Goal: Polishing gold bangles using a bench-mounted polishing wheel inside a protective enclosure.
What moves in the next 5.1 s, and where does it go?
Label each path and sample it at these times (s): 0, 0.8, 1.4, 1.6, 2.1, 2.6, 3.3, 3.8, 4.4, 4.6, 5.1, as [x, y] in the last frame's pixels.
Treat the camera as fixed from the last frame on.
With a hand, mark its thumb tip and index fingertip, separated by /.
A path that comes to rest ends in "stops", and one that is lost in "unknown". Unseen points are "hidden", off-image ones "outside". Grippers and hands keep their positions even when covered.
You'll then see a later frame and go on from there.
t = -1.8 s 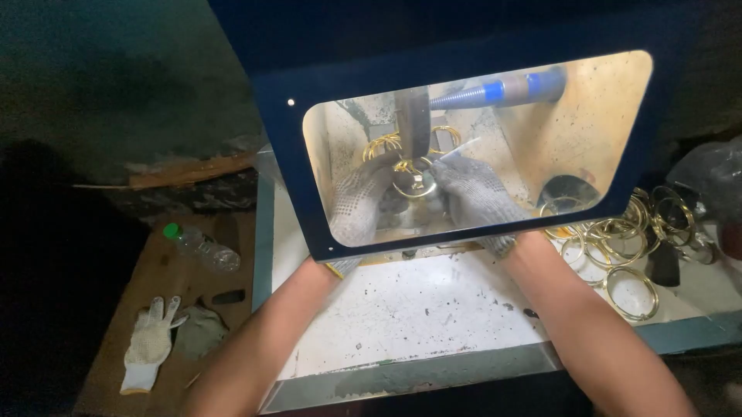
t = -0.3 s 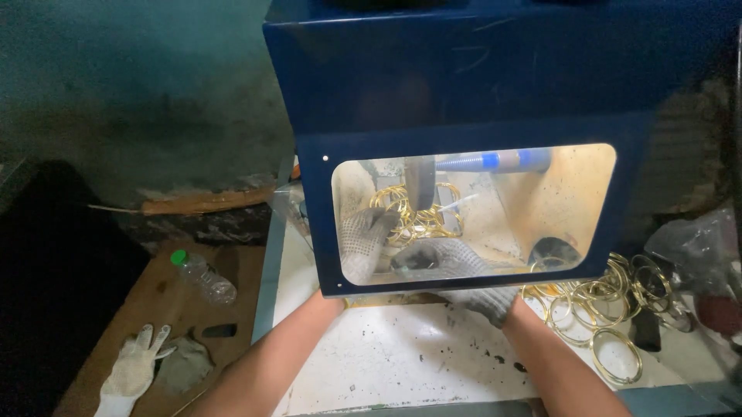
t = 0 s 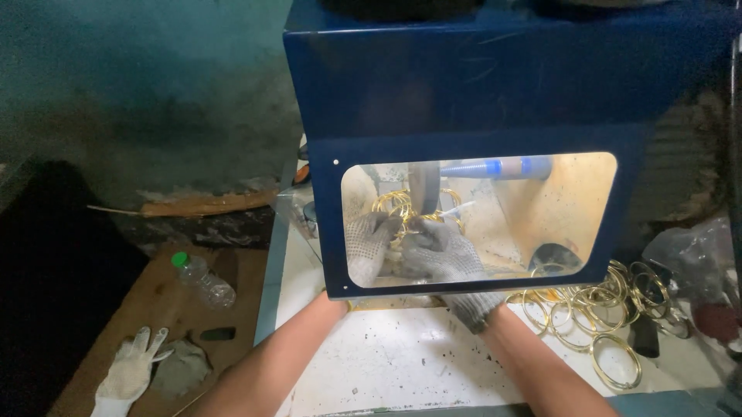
gold bangle: [393, 224] [394, 223] [397, 224] [397, 222] [400, 226] [416, 234] [406, 225] [414, 232] stops
green polishing compound lump: [414, 226] [420, 224] [426, 224] [441, 216] [408, 319] stops
left hand: [396, 215]/[394, 219] [404, 212]/[399, 218] [408, 216]/[396, 210] [407, 220]/[397, 212] [410, 226]/[404, 214] [425, 216]/[417, 209] [409, 215]/[398, 211] [403, 219]/[399, 206] [406, 207]/[407, 213] [408, 205]/[407, 209] [413, 207]/[408, 207]
right hand: [403, 247]/[415, 221] [402, 208]/[425, 197] [418, 211]/[446, 187] [436, 211]/[458, 187] [418, 300]/[411, 294] [417, 226]/[419, 218] [400, 219]/[400, 218] [422, 223]/[414, 224] [421, 230]/[415, 226] [420, 224]/[414, 224] [424, 230]/[416, 224]

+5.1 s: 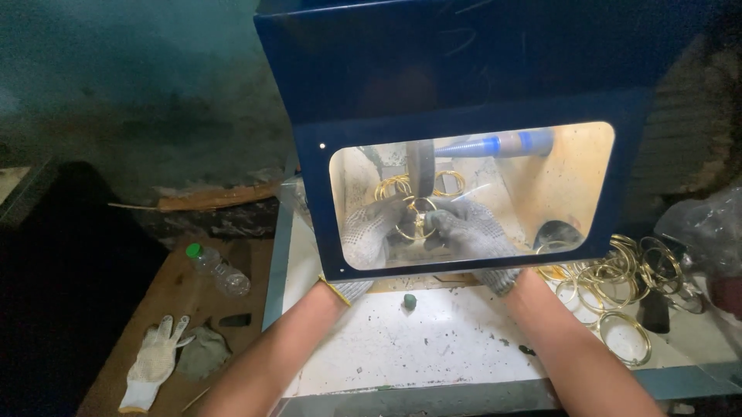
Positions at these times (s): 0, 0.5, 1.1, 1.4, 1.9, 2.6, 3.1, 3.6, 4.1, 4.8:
left hand: [409, 190]/[405, 190] [411, 196]/[407, 194] [410, 196]/[406, 195] [410, 195]/[406, 193] [411, 190]/[406, 189] [415, 190]/[408, 187] [413, 182]/[403, 183] [414, 207]/[413, 213] [403, 208]/[407, 212] [407, 220]/[408, 224]
right hand: [424, 213]/[416, 208] [409, 225]/[403, 215] [403, 224]/[399, 202] [422, 194]/[403, 195] [410, 196]/[397, 194] [424, 221]/[412, 209] [402, 204]/[394, 202] [404, 230]/[408, 222] [404, 221]/[410, 230] [409, 215]/[411, 233]

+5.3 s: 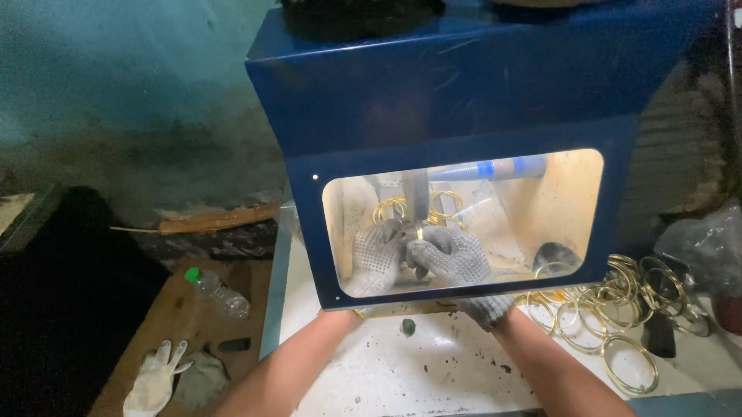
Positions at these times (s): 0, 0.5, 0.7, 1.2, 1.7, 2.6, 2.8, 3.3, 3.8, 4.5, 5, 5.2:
gold bangle: [419, 234] [415, 231] [416, 231] [418, 232] [415, 227] [413, 230] [414, 230] [408, 229] [406, 226] [416, 227] [411, 228] [409, 228]
left hand: [401, 231]/[405, 238] [399, 228]/[405, 232] [398, 224]/[403, 222] [406, 229]/[410, 223] [405, 212]/[405, 208] [403, 218]/[402, 212] [400, 222]/[400, 214] [394, 217]/[393, 208] [361, 217]/[397, 204] [409, 219]/[405, 214] [398, 216]/[395, 210] [396, 216]/[393, 210]
right hand: [399, 243]/[407, 265] [397, 241]/[405, 261] [397, 240]/[406, 259] [400, 241]/[407, 257] [408, 235]/[405, 235] [415, 228]/[420, 218] [417, 229]/[421, 219] [414, 227]/[415, 218] [420, 225]/[418, 222] [422, 227]/[423, 224] [415, 228]/[424, 217] [409, 229]/[421, 222]

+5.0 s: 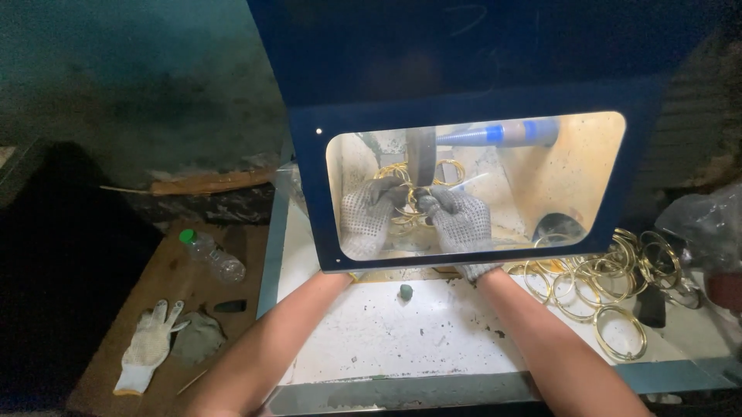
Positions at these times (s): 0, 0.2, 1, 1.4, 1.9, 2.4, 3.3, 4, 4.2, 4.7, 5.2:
gold bangle: [412, 196] [409, 196] [400, 191] [398, 191] [399, 190] [395, 191] [395, 190] [395, 190] [395, 190] [395, 190] [401, 194]
green polishing compound lump: [406, 292] [406, 292] [405, 289] [396, 281] [392, 240] [421, 206] [419, 193] [418, 193] [426, 193] [398, 283] [390, 286]
right hand: [416, 196]/[426, 185] [410, 196]/[422, 190] [392, 277]/[399, 262] [393, 277]/[397, 274] [387, 272]/[383, 241] [413, 213]/[430, 187] [401, 189]/[436, 163] [407, 183]/[441, 162] [420, 180]/[449, 162] [400, 283]/[394, 254] [436, 220]/[450, 222]

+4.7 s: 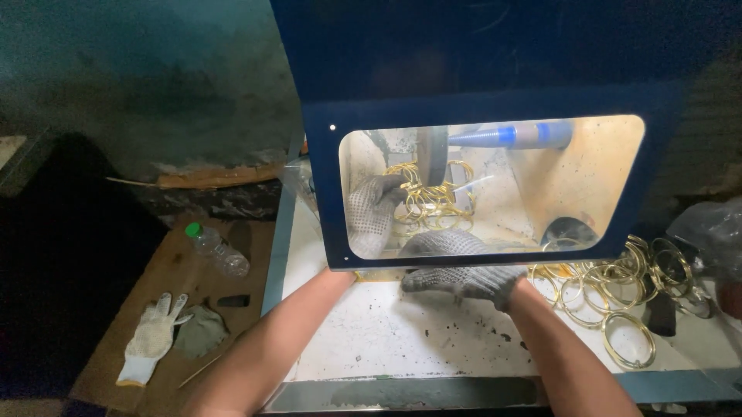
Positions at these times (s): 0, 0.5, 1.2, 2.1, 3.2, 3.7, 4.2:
gold bangle: [405, 190] [411, 194] [426, 206] [424, 198] [417, 191] [421, 194] [427, 198]
left hand: [416, 192]/[414, 180] [410, 187]/[412, 173] [412, 191]/[409, 185] [411, 188]/[406, 176] [398, 180]/[396, 166] [414, 186]/[411, 176] [415, 198]/[409, 188]
right hand: [409, 283]/[402, 254] [445, 221]/[459, 224] [447, 213]/[448, 205] [438, 189]/[440, 194] [433, 196]/[433, 203] [438, 183]/[439, 189] [447, 199]/[440, 208]

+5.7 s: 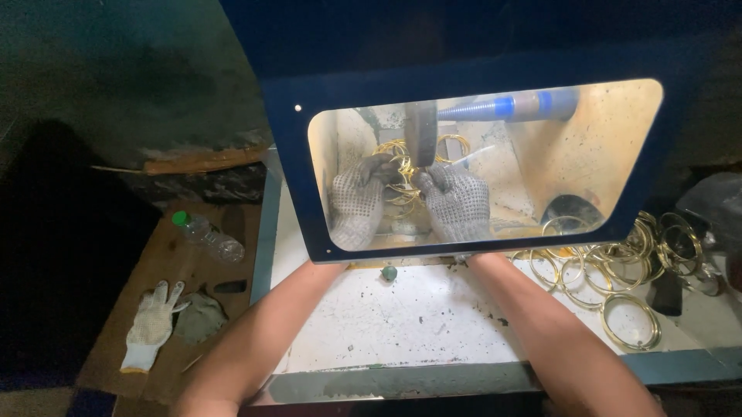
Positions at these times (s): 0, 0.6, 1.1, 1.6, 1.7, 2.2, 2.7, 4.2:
gold bangle: [406, 171] [409, 172] [413, 192] [417, 186] [418, 185] [421, 181] [415, 179] [411, 199]
left hand: [388, 173]/[392, 154] [385, 161]/[389, 149] [406, 174]/[407, 168] [411, 173]/[409, 180] [414, 174]/[411, 183] [408, 183]/[407, 190] [399, 182]/[397, 189] [374, 174]/[391, 170]
right hand: [421, 170]/[426, 167] [415, 179]/[415, 180] [395, 213]/[397, 202] [404, 203]/[411, 191] [408, 204]/[414, 195] [404, 191]/[412, 186] [395, 184]/[406, 177] [394, 216]/[396, 204]

